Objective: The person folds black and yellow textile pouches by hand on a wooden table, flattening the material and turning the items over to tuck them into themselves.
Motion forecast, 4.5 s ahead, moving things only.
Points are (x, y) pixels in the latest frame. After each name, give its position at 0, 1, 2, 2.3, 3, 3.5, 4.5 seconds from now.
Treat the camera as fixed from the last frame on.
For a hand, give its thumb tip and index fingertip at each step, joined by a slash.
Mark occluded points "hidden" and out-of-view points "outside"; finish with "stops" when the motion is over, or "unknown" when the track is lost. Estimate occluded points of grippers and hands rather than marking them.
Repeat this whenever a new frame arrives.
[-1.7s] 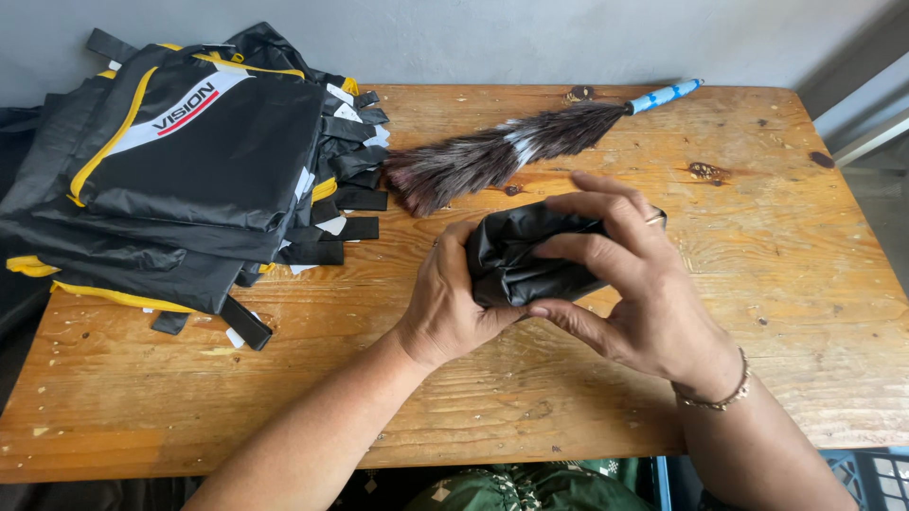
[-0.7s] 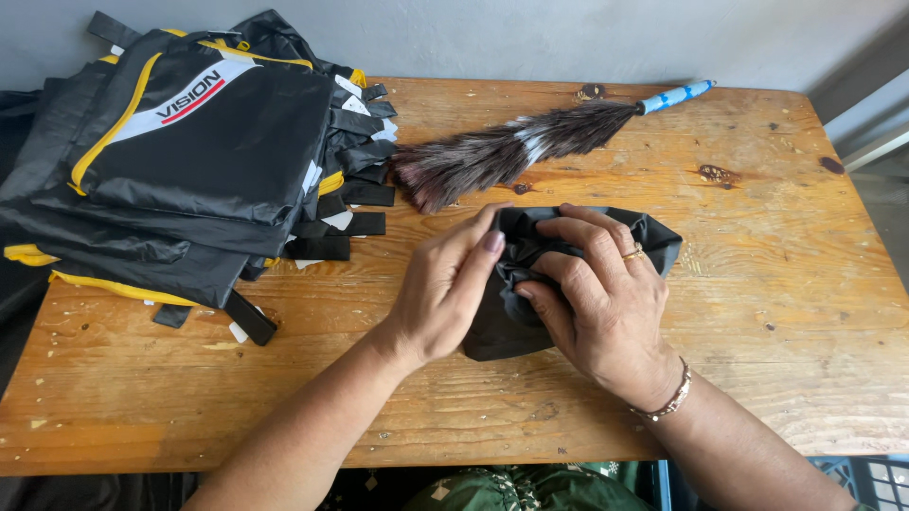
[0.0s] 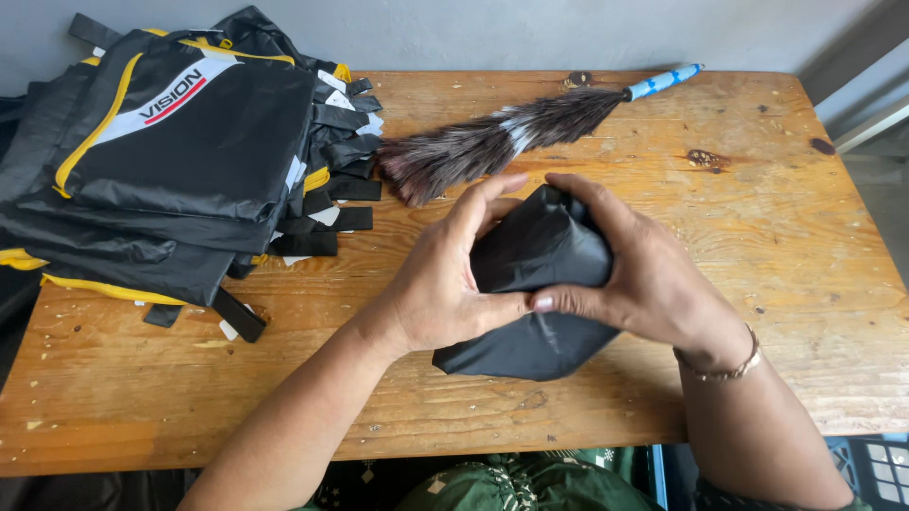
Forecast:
folded black fabric bundle: (537, 284) (523, 299) (506, 291) (510, 287) (502, 249) (505, 263) (508, 275)
left hand: (547, 300)/(526, 180) (426, 268)/(480, 217) (490, 256)/(424, 221) (538, 269)/(482, 242) (494, 303)/(445, 219) (493, 328)/(488, 226) (493, 323)/(488, 249)
right hand: (537, 307)/(551, 181) (521, 337)/(500, 335) (523, 304)/(522, 242) (524, 298)/(583, 194) (523, 305)/(511, 251) (539, 251)/(530, 249) (545, 244)/(550, 242)

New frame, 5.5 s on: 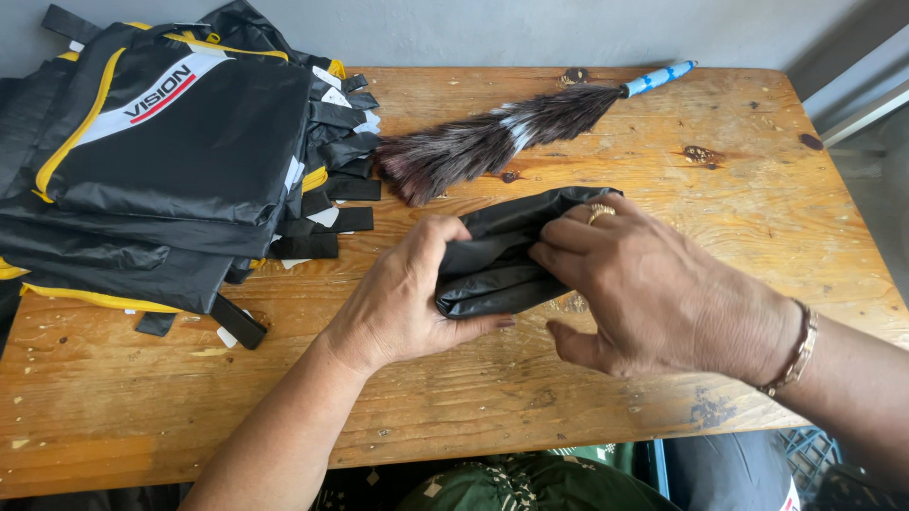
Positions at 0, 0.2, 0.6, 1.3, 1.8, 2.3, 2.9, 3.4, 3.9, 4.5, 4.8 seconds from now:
folded black fabric bundle: (518, 255) (516, 255) (509, 248) (536, 296) (552, 321) (553, 320) (558, 318) (562, 321) (560, 322) (610, 318) (607, 324)
black VISION pouch with yellow zipper: (173, 125) (173, 125) (173, 125) (173, 125) (173, 125) (173, 125) (173, 125) (181, 129) (183, 121) (487, 314) (467, 272)
left hand: (504, 327)/(467, 239) (505, 322)/(460, 263) (496, 287)/(452, 232) (513, 235)/(470, 185) (551, 290)/(513, 232) (542, 273)/(518, 208) (518, 243)/(503, 249) (319, 163)/(270, 158) (234, 152)/(247, 149) (374, 258)/(406, 287) (393, 245)/(407, 222)
right hand: (552, 339)/(536, 259) (547, 288)/(560, 274) (537, 269)/(539, 200) (543, 262)/(552, 223) (563, 280)/(552, 241) (538, 330)/(558, 240) (548, 329)/(533, 257) (564, 328)/(554, 258) (566, 328)/(556, 259) (601, 332)/(594, 258) (604, 332)/(604, 260)

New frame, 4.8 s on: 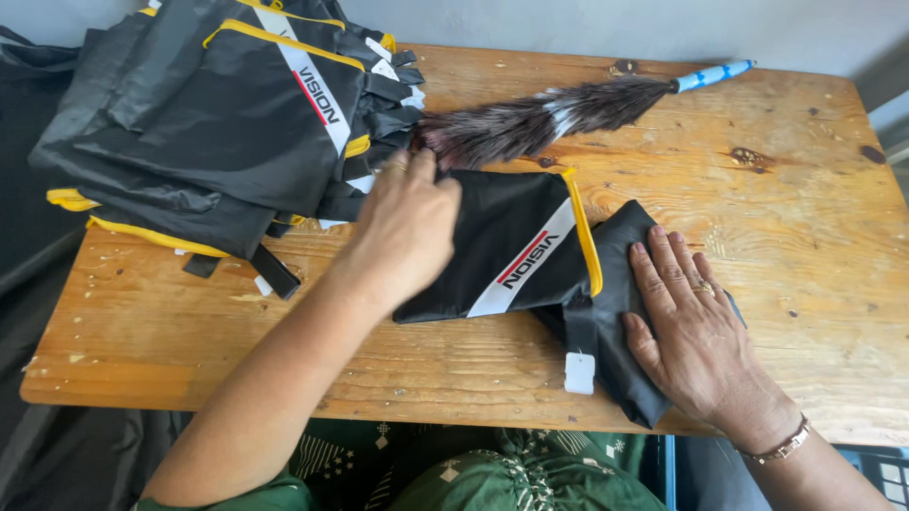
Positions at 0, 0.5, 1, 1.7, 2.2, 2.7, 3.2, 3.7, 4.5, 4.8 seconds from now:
folded black fabric bundle: (632, 312) (629, 311) (641, 290) (647, 294) (661, 268) (643, 288) (687, 293) (617, 317) (621, 322) (627, 302)
black VISION pouch with yellow zipper: (497, 244) (476, 237) (463, 237) (481, 230) (485, 227) (492, 217) (484, 219) (479, 211) (493, 211) (531, 170)
left hand: (427, 213)/(443, 193) (501, 302)/(493, 269) (535, 273)/(517, 282) (541, 295)/(540, 279) (544, 262)/(533, 263) (539, 248)/(531, 252) (539, 259)/(535, 242) (539, 256)/(543, 235) (560, 274)/(552, 267) (560, 266)/(553, 263)
right hand: (627, 320)/(636, 248) (627, 321)/(628, 247) (588, 375)/(646, 263) (604, 373)/(619, 260) (645, 322)/(667, 220) (656, 366)/(699, 276) (696, 386)/(776, 306) (623, 400)/(606, 330) (605, 381)/(573, 332) (587, 362)/(580, 287)

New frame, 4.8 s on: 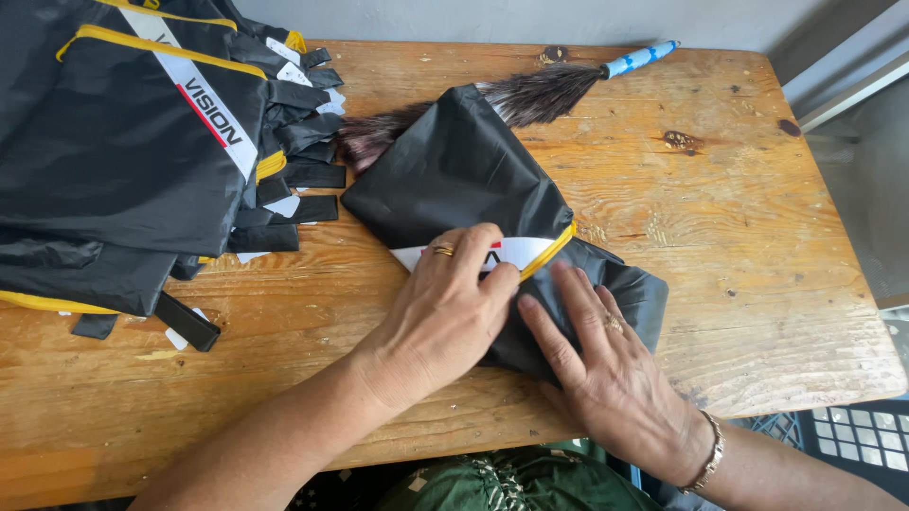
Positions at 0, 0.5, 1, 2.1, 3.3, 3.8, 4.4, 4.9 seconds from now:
folded black fabric bundle: (575, 309) (565, 300) (568, 285) (560, 289) (576, 280) (575, 281) (575, 273) (561, 277)
black VISION pouch with yellow zipper: (457, 192) (458, 189) (470, 170) (465, 161) (445, 224) (436, 235) (437, 220) (423, 266)
left hand: (504, 281)/(497, 279) (462, 313)/(451, 281) (477, 298)/(435, 265) (481, 269)/(489, 265) (499, 322)/(475, 333) (511, 343)/(484, 345) (546, 318)/(503, 282) (538, 307)/(525, 261)
right hand: (542, 373)/(526, 302) (548, 366)/(523, 263) (568, 345)/(551, 245) (524, 344)/(543, 251) (544, 323)/(534, 258) (539, 307)/(524, 272) (531, 306)/(537, 252) (531, 336)/(504, 265)

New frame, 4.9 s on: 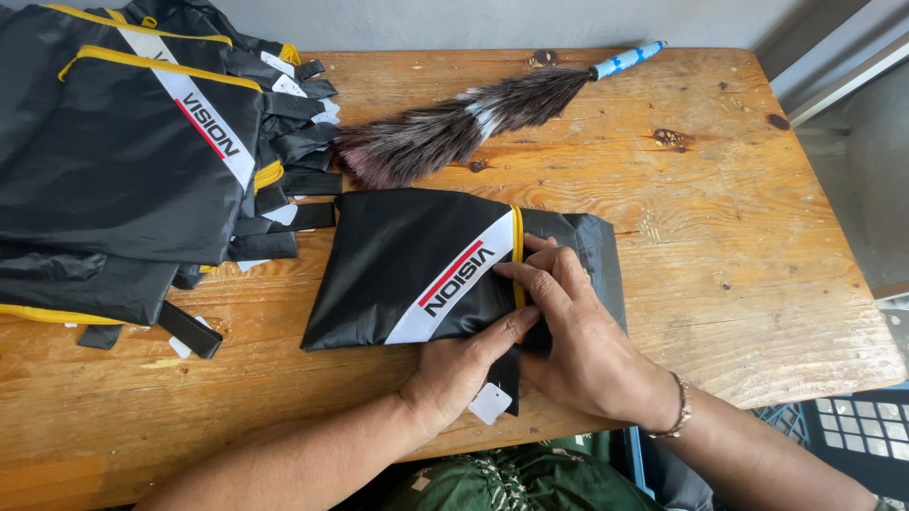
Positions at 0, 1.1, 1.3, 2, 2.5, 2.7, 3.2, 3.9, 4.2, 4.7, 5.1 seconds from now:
folded black fabric bundle: (554, 277) (501, 235) (506, 237) (504, 247) (510, 256) (511, 253) (509, 249) (513, 249) (515, 249) (498, 251) (494, 260)
black VISION pouch with yellow zipper: (419, 270) (450, 72) (490, 78) (544, 113) (498, 88) (506, 78) (492, 96) (472, 91) (481, 94) (483, 113) (469, 146)
left hand: (532, 306)/(519, 262) (477, 226)/(465, 189) (495, 234)/(485, 197) (510, 260)/(495, 186) (487, 281)/(452, 176) (497, 249)/(464, 176) (488, 228)/(460, 180) (502, 261)/(474, 178) (495, 225)/(474, 183) (467, 214)/(449, 179) (454, 249)/(385, 142)
right hand: (527, 335)/(497, 266) (521, 216)/(543, 136) (524, 229)/(537, 160) (547, 235)/(543, 201) (538, 193)/(535, 179) (541, 196)/(536, 172) (536, 192)/(534, 180) (528, 208)/(538, 180) (558, 194)/(572, 195) (532, 320)/(566, 138) (530, 326)/(525, 177)

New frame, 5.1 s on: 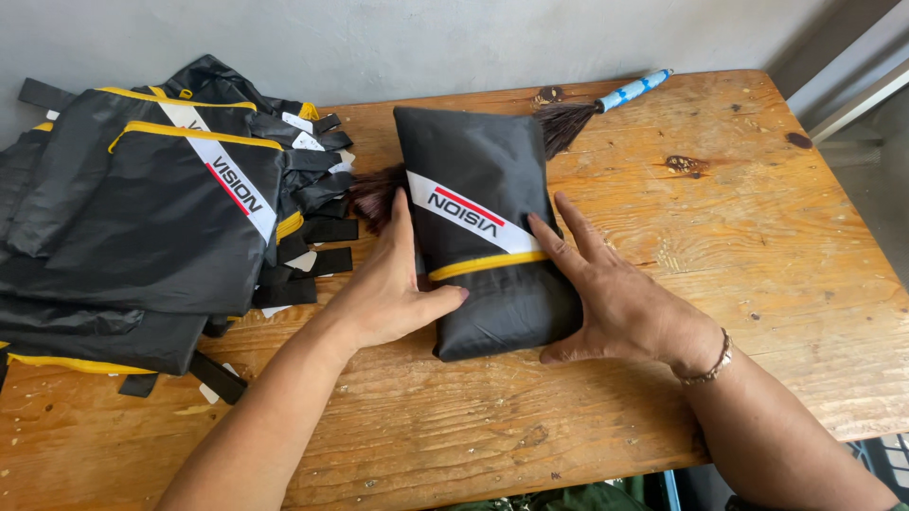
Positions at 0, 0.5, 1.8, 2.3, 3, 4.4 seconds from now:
folded black fabric bundle: (506, 301) (512, 290) hidden hidden hidden (529, 297)
black VISION pouch with yellow zipper: (476, 192) (480, 188) (475, 226) (484, 234) (475, 241) (498, 311)
left hand: (464, 293)/(395, 192) (471, 338)/(442, 227) (502, 308)/(492, 309) (523, 340)/(512, 342) (515, 303)/(495, 252) (527, 365)/(514, 227)
right hand: (546, 366)/(533, 217) (541, 330)/(532, 240) (534, 307)/(505, 236) (548, 300)/(535, 255) (538, 327)/(504, 268) (547, 335)/(542, 237)

